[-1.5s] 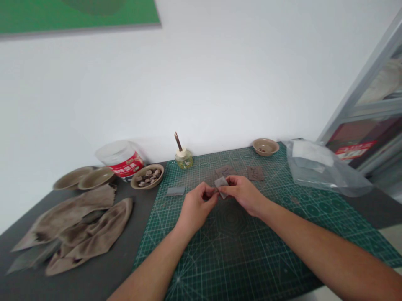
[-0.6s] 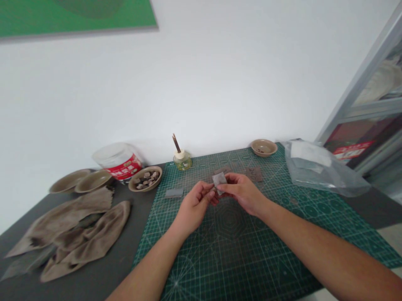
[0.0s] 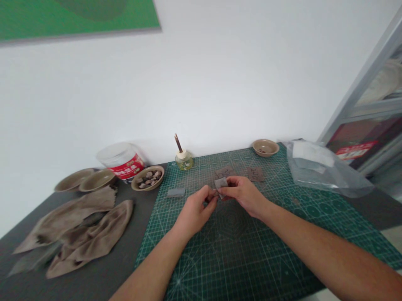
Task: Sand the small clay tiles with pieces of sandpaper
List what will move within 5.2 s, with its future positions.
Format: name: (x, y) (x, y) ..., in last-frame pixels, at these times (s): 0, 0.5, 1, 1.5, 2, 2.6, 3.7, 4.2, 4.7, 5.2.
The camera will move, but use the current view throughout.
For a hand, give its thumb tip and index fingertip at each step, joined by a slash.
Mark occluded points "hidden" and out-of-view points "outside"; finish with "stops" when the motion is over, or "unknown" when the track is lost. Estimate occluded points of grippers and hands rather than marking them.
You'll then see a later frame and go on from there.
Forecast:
light grey sandpaper piece: (220, 184) (222, 184) (223, 183) (233, 174) (224, 178) (222, 187) (217, 191) (222, 188) (224, 182) (220, 197)
left hand: (216, 199)/(213, 203) (217, 197)/(214, 200) (217, 197)/(215, 201) (212, 191)/(211, 189) (216, 194)/(214, 189) (216, 198)/(215, 193) (216, 200)/(215, 197) (217, 198)/(215, 195) (214, 192)/(212, 187) (222, 206)/(218, 206)
right hand: (220, 191)/(219, 189) (220, 192)/(219, 190) (221, 191)/(219, 190) (229, 180)/(230, 179) (223, 180)/(219, 183) (219, 188)/(218, 184) (217, 190)/(216, 185) (219, 189)/(219, 183) (224, 180)/(223, 176) (218, 189)/(218, 191)

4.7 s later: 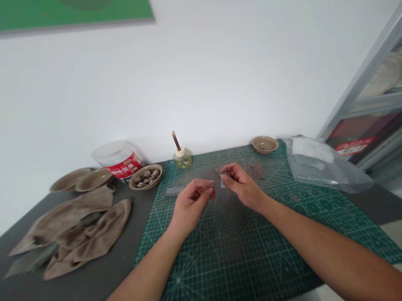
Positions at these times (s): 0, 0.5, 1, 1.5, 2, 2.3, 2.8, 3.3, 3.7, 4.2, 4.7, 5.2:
light grey sandpaper piece: (223, 180) (220, 195) (221, 189) (226, 178) (218, 187) (219, 192) (222, 188) (219, 192) (224, 178) (219, 190) (224, 177) (221, 186)
small brown clay tile: (212, 186) (217, 198) (219, 198) (217, 192) (216, 197) (218, 199) (218, 197) (218, 199) (218, 200) (216, 198) stops
left hand: (214, 190)/(212, 185) (222, 204)/(218, 204) (220, 202)/(218, 204) (218, 197)/(216, 195) (221, 202)/(217, 204) (221, 203)/(216, 205) (220, 202)/(214, 204) (221, 205)/(214, 208) (221, 205)/(214, 206) (219, 203)/(217, 204) (220, 204)/(216, 204) (218, 203)/(219, 202)
right hand: (223, 178)/(222, 174) (217, 186)/(217, 189) (217, 190)/(217, 190) (222, 180)/(222, 183) (217, 187)/(219, 193) (219, 187)/(219, 193) (224, 182)/(220, 188) (219, 191)/(218, 192) (224, 182)/(223, 186) (220, 190)/(220, 192) (225, 180)/(224, 183) (220, 188)/(220, 189)

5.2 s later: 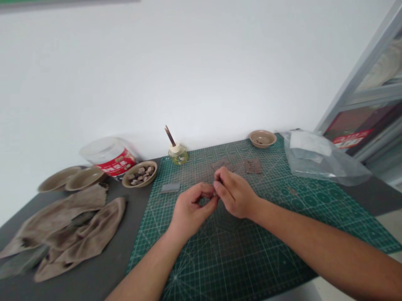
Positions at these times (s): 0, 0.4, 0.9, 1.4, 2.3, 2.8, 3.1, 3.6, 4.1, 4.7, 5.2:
light grey sandpaper piece: (217, 182) (221, 171) (219, 173) (218, 184) (224, 173) (225, 170) (225, 170) (218, 178) (214, 184) (220, 176) (213, 187)
small brown clay tile: (214, 193) (212, 188) (212, 187) (217, 189) (216, 195) (217, 195) (215, 189) (211, 183) (213, 190) (212, 184) (210, 197)
left hand: (215, 199)/(215, 198) (214, 195)/(212, 192) (214, 190)/(213, 187) (215, 195)/(215, 193) (217, 200)/(217, 196) (219, 200)/(218, 193) (215, 193)/(219, 190) (212, 190)/(213, 182) (217, 196)/(211, 193) (214, 192)/(213, 184) (214, 199)/(212, 199)
right hand: (216, 184)/(216, 185) (221, 175)/(220, 178) (219, 177)/(218, 179) (218, 182)/(217, 182) (224, 174)/(223, 178) (226, 172)/(224, 176) (225, 173)/(224, 177) (220, 176)/(221, 176) (216, 183)/(215, 181) (222, 175)/(222, 173) (214, 190)/(214, 184)

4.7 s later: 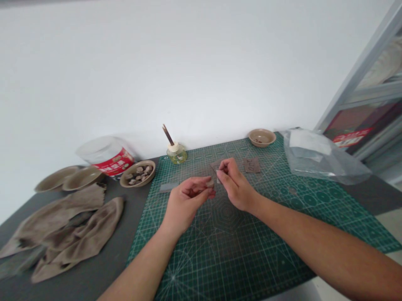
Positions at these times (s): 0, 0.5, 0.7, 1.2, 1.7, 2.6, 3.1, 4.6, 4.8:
light grey sandpaper piece: (219, 176) (212, 187) (213, 185) (222, 176) (221, 185) (219, 207) stops
small brown clay tile: (210, 184) (208, 197) (209, 193) (205, 181) (201, 182) (210, 186) (223, 184) (222, 206) (221, 198)
left hand: (212, 192)/(211, 184) (212, 199)/(210, 199) (212, 197)/(211, 198) (205, 184)/(203, 183) (201, 183)/(199, 181) (212, 190)/(207, 193) (217, 204)/(224, 202) (210, 206)/(219, 198) (211, 206)/(220, 197)
right hand: (220, 174)/(220, 173) (212, 190)/(212, 184) (211, 190)/(211, 185) (213, 183)/(218, 173) (207, 197)/(216, 189) (210, 202)/(209, 187) (224, 189)/(219, 185) (224, 209)/(227, 211) (222, 203)/(225, 205)

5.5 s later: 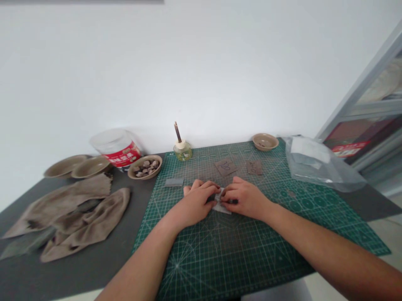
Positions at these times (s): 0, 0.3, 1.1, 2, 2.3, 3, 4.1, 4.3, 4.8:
right hand: (224, 204)/(226, 206) (224, 204)/(227, 206) (225, 203)/(228, 205) (223, 201)/(225, 202) (225, 197)/(228, 199) (223, 201)/(226, 203) (281, 262)/(256, 246) (275, 260)/(254, 243) (275, 267)/(250, 238)

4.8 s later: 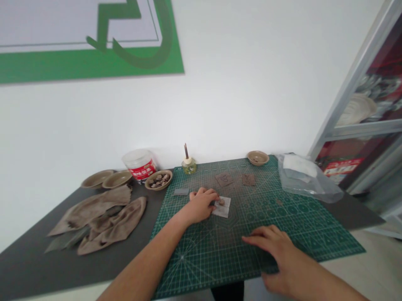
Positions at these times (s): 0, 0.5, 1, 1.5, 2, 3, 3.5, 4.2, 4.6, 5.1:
light grey sandpaper piece: (222, 207) (220, 210) (218, 209) (217, 208) (219, 209) (220, 210) (220, 209) (223, 211) (219, 195) (216, 195)
small brown clay tile: (221, 202) (221, 204) (219, 202) (220, 208) (221, 208) (216, 197) (207, 188) (207, 189) (204, 183) (204, 183)
left hand: (212, 209)/(219, 204) (213, 208)/(216, 203) (211, 208)/(217, 203) (212, 209)/(218, 203) (212, 208)/(218, 203) (217, 201)/(219, 199) (208, 190)/(208, 189) (207, 192)/(209, 191) (204, 188)/(207, 183) (206, 188)/(206, 181)
right hand: (264, 265)/(243, 238) (220, 206)/(219, 202) (222, 208)/(223, 208) (222, 210)/(223, 210) (223, 211)/(224, 210) (218, 200)/(220, 196) (219, 216)/(215, 194) (219, 212)/(220, 204) (218, 200)/(220, 198) (219, 200)/(221, 199)

